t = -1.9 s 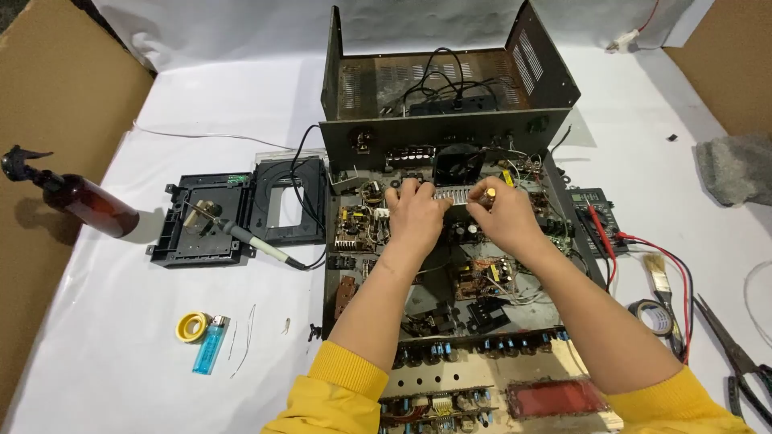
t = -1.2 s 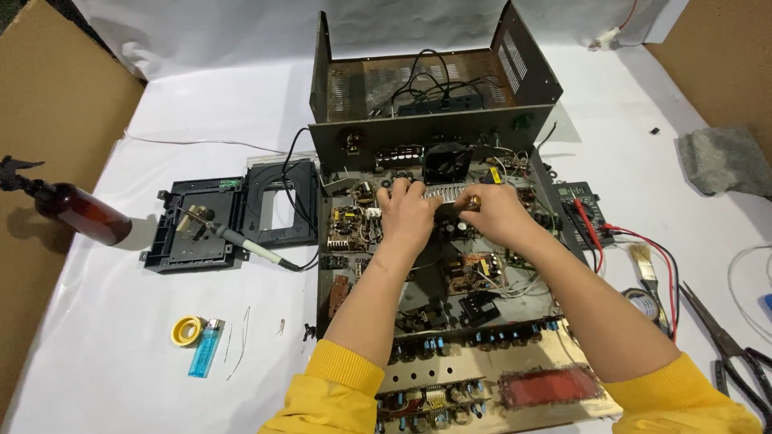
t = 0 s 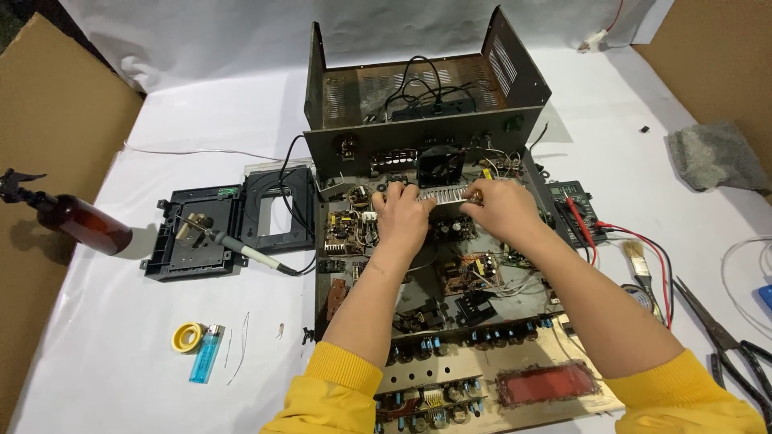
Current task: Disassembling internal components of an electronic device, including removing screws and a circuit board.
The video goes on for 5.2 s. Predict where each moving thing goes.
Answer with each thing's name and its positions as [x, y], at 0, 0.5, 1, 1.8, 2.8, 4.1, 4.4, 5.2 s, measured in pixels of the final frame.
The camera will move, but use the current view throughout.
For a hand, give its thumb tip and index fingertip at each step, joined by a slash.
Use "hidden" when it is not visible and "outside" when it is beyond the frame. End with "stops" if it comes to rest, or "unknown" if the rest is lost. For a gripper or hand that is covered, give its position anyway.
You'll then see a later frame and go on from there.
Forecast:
screwdriver with gold-capped handle: [474, 195] [490, 189] [482, 193] [479, 195] [613, 180] [545, 220] [540, 228] [594, 218]
left hand: [426, 205]/[432, 207] [424, 206]/[433, 207] [425, 206]/[432, 206] [420, 209]/[430, 208] [491, 245]/[499, 249] [515, 243]/[516, 253] [517, 244]/[515, 254] [523, 249]/[518, 263]
right hand: [464, 207]/[468, 197] [476, 197]/[483, 192] [471, 203]/[483, 196] [469, 206]/[482, 202] [587, 177]/[597, 176] [552, 227]/[545, 219] [551, 240]/[544, 245] [543, 227]/[544, 238]

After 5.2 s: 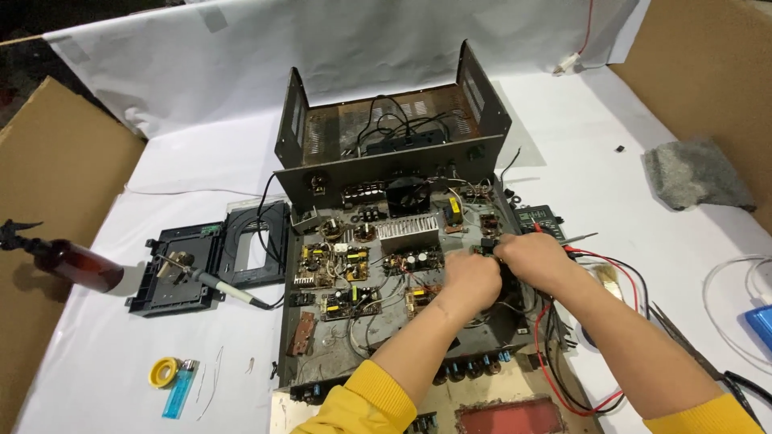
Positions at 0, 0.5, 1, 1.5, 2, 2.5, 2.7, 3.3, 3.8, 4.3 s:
screwdriver with gold-capped handle: [557, 244] [561, 237] [572, 226] [596, 221] [576, 224] [526, 224] [540, 219] [536, 230] [556, 241] [552, 239]
left hand: [489, 277]/[484, 291] [490, 269]/[486, 278] [476, 268]/[479, 273] [453, 272]/[455, 272] [454, 269]/[455, 278] [455, 267]/[460, 275] [468, 262]/[479, 242] [476, 249]/[484, 236] [491, 268]/[504, 244] [502, 292]/[496, 245]
right hand: [508, 254]/[511, 265] [514, 253]/[511, 262] [525, 250]/[518, 242] [549, 234]/[539, 231] [521, 236]/[504, 226] [495, 215]/[500, 220] [513, 217]/[516, 225] [513, 239]/[515, 233] [530, 248]/[535, 246] [526, 247]/[528, 242]

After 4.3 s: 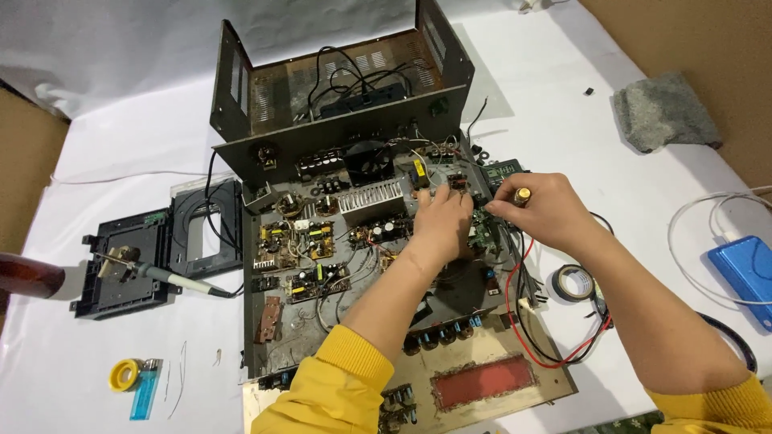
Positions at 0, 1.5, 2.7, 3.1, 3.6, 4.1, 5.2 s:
screwdriver with gold-capped handle: [520, 197] [498, 200] [475, 192] [466, 193] [460, 189] [472, 191] [482, 189]
left hand: [472, 254]/[464, 205] [403, 273]/[400, 267] [438, 274]/[442, 237] [436, 286]/[439, 246] [434, 277]/[437, 249] [433, 287]/[435, 253] [438, 290]/[435, 258]
right hand: [493, 207]/[495, 201] [482, 214]/[477, 200] [462, 203]/[459, 191] [454, 204]/[452, 193] [450, 200]/[449, 190] [463, 205]/[458, 195] [467, 196]/[479, 192]

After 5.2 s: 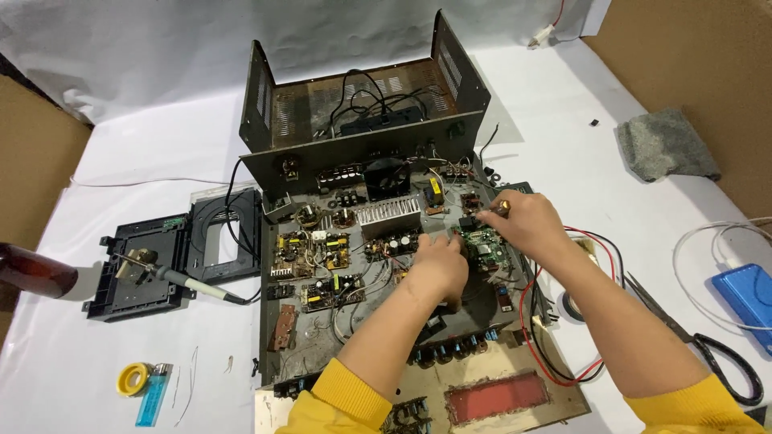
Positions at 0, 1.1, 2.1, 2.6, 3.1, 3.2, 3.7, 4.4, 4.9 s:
screwdriver with gold-capped handle: [499, 209] [519, 213] [512, 218] [516, 223] [514, 220] [514, 221] [516, 220] [521, 217] [516, 227]
left hand: [453, 305]/[450, 275] [455, 304]/[450, 278] [452, 296]/[450, 277] [450, 292]/[454, 272] [461, 302]/[454, 274] [461, 301]/[453, 274] [459, 299]/[453, 272] [468, 311]/[452, 277] [460, 304]/[452, 272]
right hand: [484, 215]/[495, 211] [507, 221]/[510, 210] [506, 223]/[508, 213] [501, 233]/[506, 221] [504, 229]/[506, 220] [504, 231]/[506, 220] [499, 227]/[514, 217] [501, 227]/[503, 215] [493, 235]/[505, 232]

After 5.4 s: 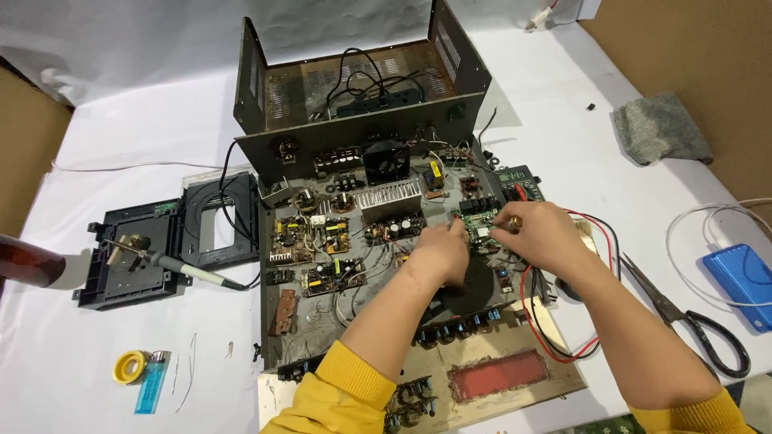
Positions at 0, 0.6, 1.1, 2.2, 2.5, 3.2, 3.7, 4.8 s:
screwdriver with gold-capped handle: [511, 224] [521, 221] [508, 232] [508, 216] [540, 213] [530, 220] [533, 211] [517, 205]
left hand: [455, 269]/[455, 252] [455, 267]/[458, 246] [457, 263]/[455, 244] [458, 282]/[460, 246] [461, 286]/[460, 244] [463, 288]/[459, 248] stops
right hand: [495, 232]/[497, 224] [494, 230]/[510, 226] [490, 240]/[494, 232] [486, 226]/[499, 220] [518, 224]/[523, 211] [519, 228]/[523, 215] [511, 217]/[536, 213] [495, 212]/[508, 201]

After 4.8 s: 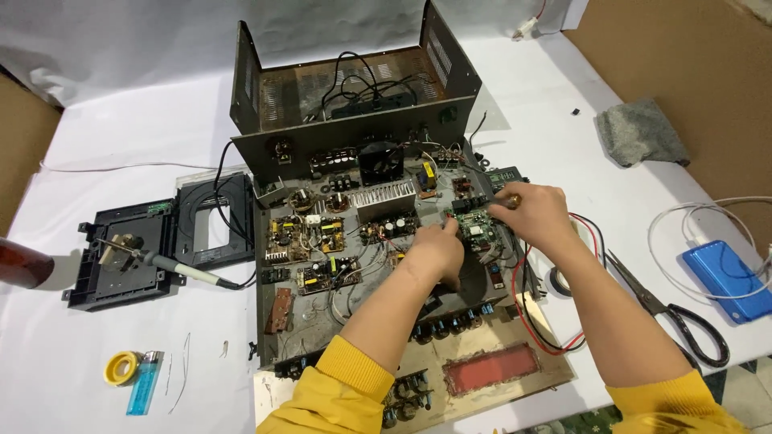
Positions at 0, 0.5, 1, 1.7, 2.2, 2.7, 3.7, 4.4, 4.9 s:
screwdriver with gold-capped handle: [508, 201] [512, 205] [491, 203] [505, 199] [492, 205] [496, 202] [450, 192] [483, 188] [506, 203]
left hand: [459, 287]/[444, 260] [460, 273]/[450, 250] [461, 288]/[446, 262] [456, 284]/[447, 256] [454, 283]/[446, 257] [459, 290]/[446, 261] [450, 271]/[455, 239] [447, 276]/[454, 242] [459, 293]/[445, 255]
right hand: [487, 208]/[499, 198] [498, 214]/[498, 201] [478, 209]/[490, 200] [491, 211]/[492, 197] [482, 218]/[482, 206] [475, 205]/[494, 200] [447, 201]/[452, 186] [471, 204]/[469, 191] [486, 216]/[487, 202]

